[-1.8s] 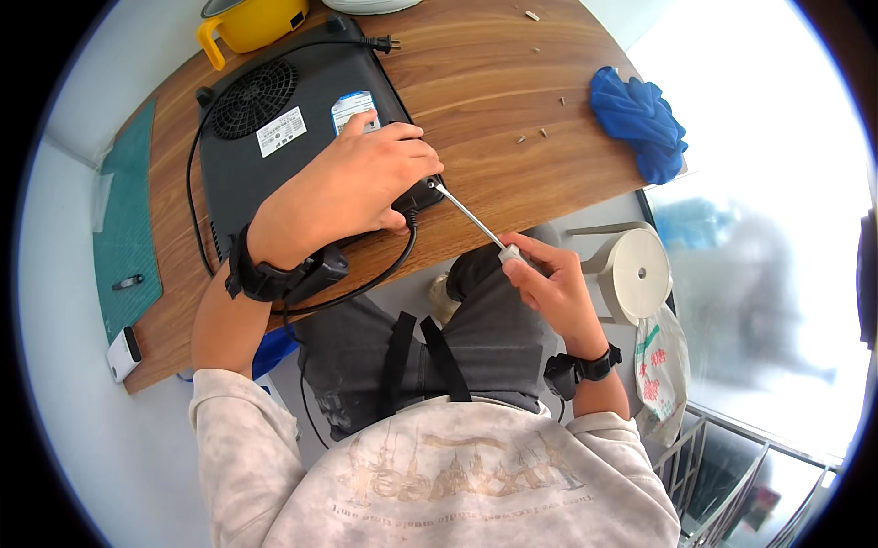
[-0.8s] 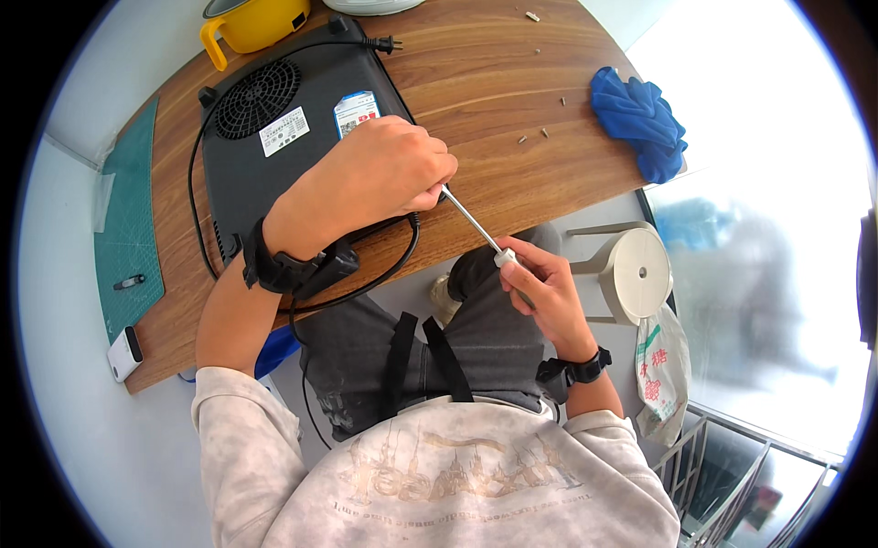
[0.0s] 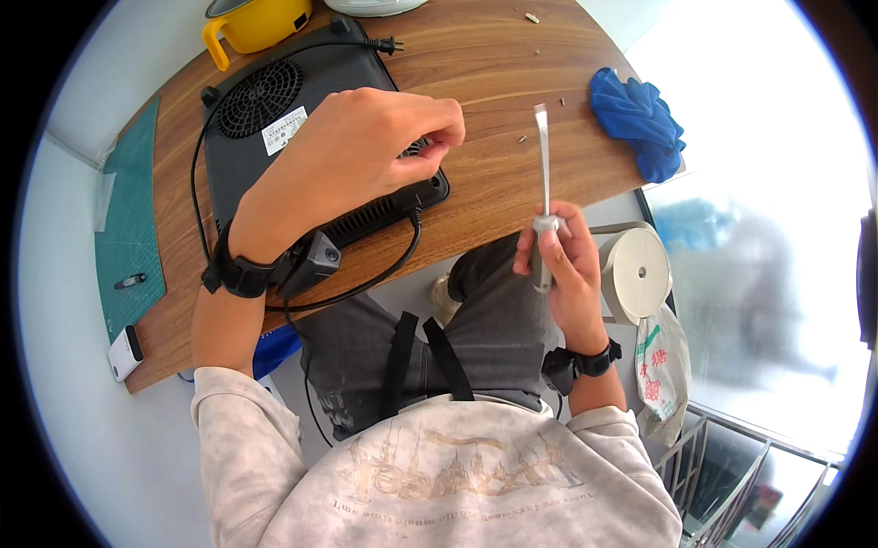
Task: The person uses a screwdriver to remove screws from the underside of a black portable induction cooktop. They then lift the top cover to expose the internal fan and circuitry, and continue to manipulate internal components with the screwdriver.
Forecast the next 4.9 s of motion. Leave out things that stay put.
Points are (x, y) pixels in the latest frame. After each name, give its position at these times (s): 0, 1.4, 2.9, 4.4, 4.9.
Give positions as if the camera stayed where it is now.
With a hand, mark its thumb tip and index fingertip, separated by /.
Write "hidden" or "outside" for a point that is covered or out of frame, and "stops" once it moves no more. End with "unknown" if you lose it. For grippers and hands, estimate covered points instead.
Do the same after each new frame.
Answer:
black induction cooktop: (305, 141) (305, 141) (305, 141) (257, 189) (245, 180)
gray-handled screwdriver: (546, 215) (546, 135) (567, 139) (417, 88) (455, 166)
left hand: (426, 153)/(429, 143) (429, 195)/(433, 177) (241, 240)/(235, 208) (334, 298)/(290, 238) (359, 243)/(320, 186)
right hand: (543, 227)/(538, 208) (527, 153)/(540, 141) (544, 145)/(545, 138) (398, 106)/(419, 98) (456, 193)/(464, 157)

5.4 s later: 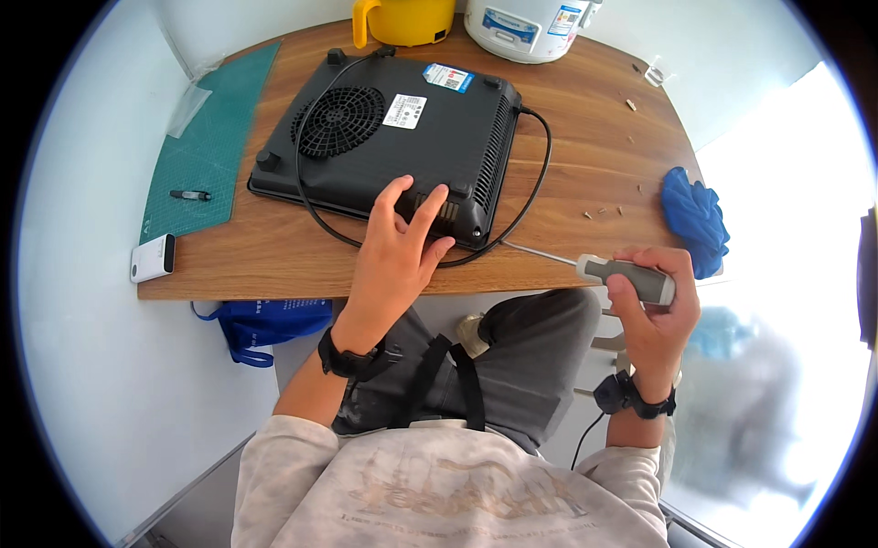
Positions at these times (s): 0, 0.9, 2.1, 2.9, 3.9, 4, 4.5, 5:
gray-handled screwdriver: (587, 267) (554, 246) (510, 201) (528, 202) (559, 205) (556, 206) (565, 192) (556, 199)
right hand: (606, 279)/(634, 260) (570, 253)/(601, 230) (510, 203)/(524, 157) (547, 205)/(580, 146) (574, 185)/(614, 161) (567, 183)/(612, 165) (585, 160)/(596, 164) (584, 171)/(582, 173)

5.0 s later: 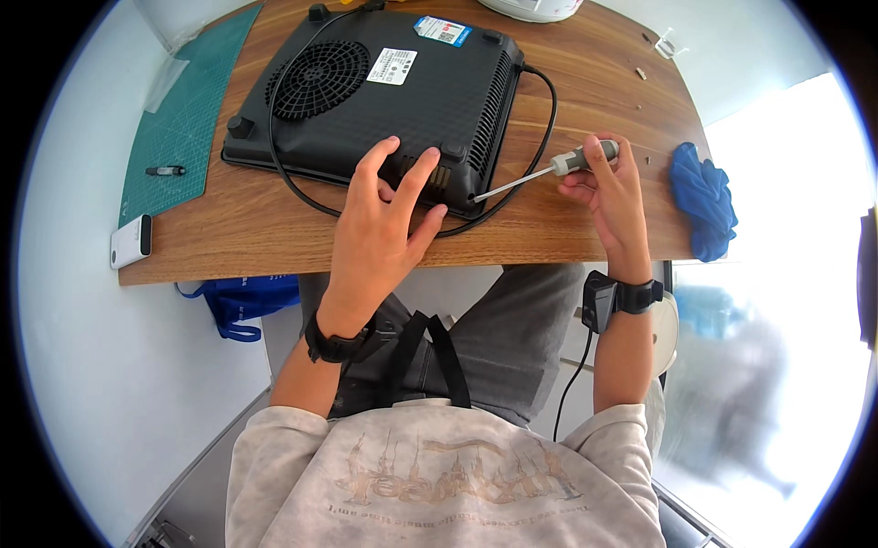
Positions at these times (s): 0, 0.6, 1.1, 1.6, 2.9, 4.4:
gray-handled screwdriver: (560, 166) (594, 205) (568, 234) (571, 232) (572, 199) (529, 123)
left hand: (433, 208)/(436, 154) (426, 209)/(435, 164) (443, 207)/(464, 202) (442, 200)/(466, 200) (447, 112)/(444, 71) (453, 102)/(447, 63)
right hand: (593, 137)/(589, 140) (638, 190)/(643, 182) (609, 214)/(616, 205) (616, 213)/(622, 202) (577, 185)/(641, 184) (530, 129)/(552, 49)

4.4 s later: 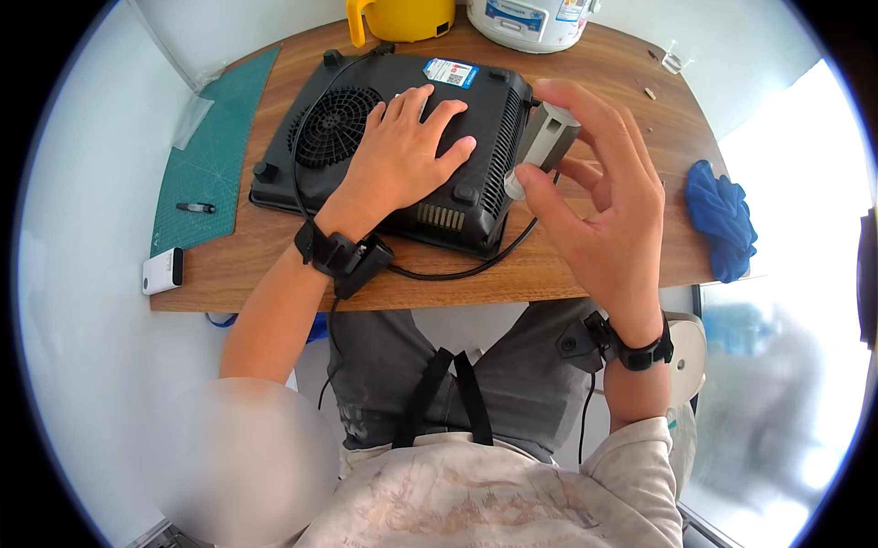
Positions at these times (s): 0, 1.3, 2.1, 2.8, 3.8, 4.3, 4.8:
gray-handled screwdriver: (528, 167) (536, 184) (567, 202) (575, 209) (567, 195) (565, 198) (575, 197)
right hand: (531, 172)/(543, 90) (537, 191)/(557, 130) (576, 203)/(611, 144) (588, 209)/(625, 141) (577, 180)/(618, 117) (584, 179)/(639, 117) (603, 179)/(659, 124)

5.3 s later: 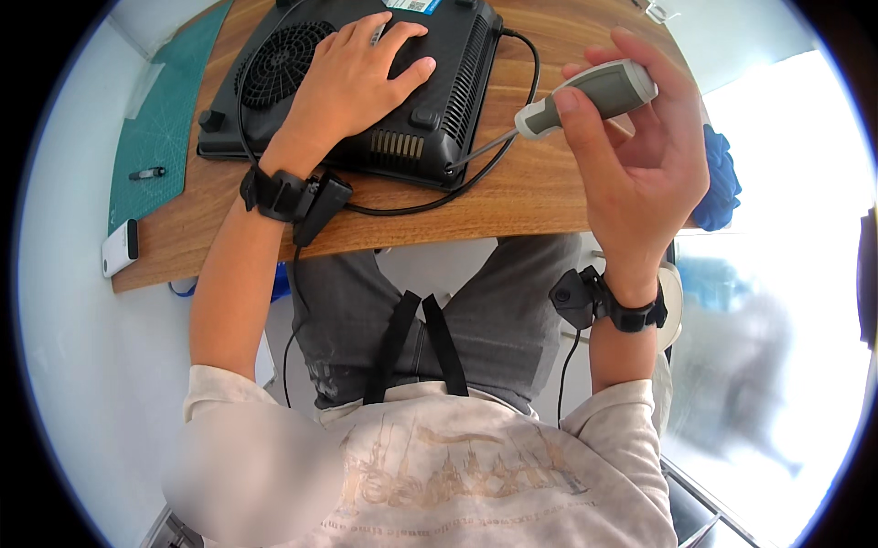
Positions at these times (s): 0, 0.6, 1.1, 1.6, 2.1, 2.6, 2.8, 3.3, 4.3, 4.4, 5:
gray-handled screwdriver: (542, 118) (529, 120) (548, 121) (672, 114) (672, 129) (641, 160) (635, 177) (638, 172) (641, 167) stops
small metal screw: (450, 167) (450, 167) (452, 167) (562, 118) (587, 124) (611, 105) stops
right hand: (567, 97)/(619, 35) (539, 93)/(601, 25) (574, 100)/(645, 37) (709, 104)/(748, 103) (699, 119)/(722, 120) (649, 189)/(668, 189) (638, 211)/(651, 214) (643, 203)/(651, 186) (641, 202)/(664, 174) (642, 202)/(666, 174) (641, 228)/(670, 204)

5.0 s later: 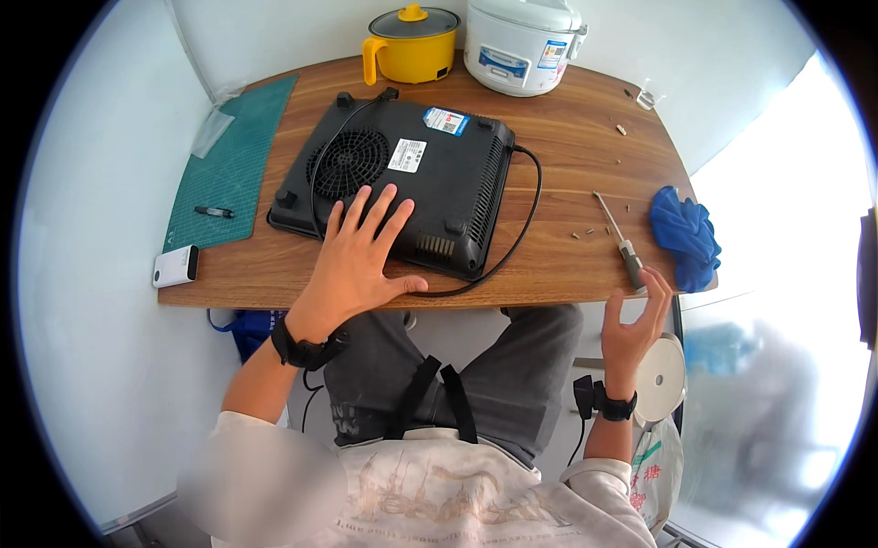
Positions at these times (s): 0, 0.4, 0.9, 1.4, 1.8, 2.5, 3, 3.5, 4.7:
black induction cooktop: (395, 179) (389, 223) (393, 224) (393, 224) (393, 224) (392, 222) (388, 219) (371, 201) (384, 121)
black power cord with plug: (442, 293) (442, 293) (397, 345) (341, 373) (391, 374) (419, 357) (419, 374) (415, 407) (287, 11)
left hand: (423, 288)/(406, 205) (409, 352)/(398, 262) (310, 205)/(306, 180) (212, 290)/(227, 280) (345, 318)/(362, 307) (404, 315)/(412, 281) (412, 318)/(397, 276) (375, 296)/(349, 227) (213, 65)/(239, 76)
right hand: (620, 294)/(641, 270) (576, 289)/(589, 268) (555, 305)/(567, 285) (533, 311)/(535, 298) (518, 313)/(520, 302) (517, 313)/(516, 301) (530, 310)/(537, 291) (522, 243)/(530, 200) (528, 97)/(539, 108)

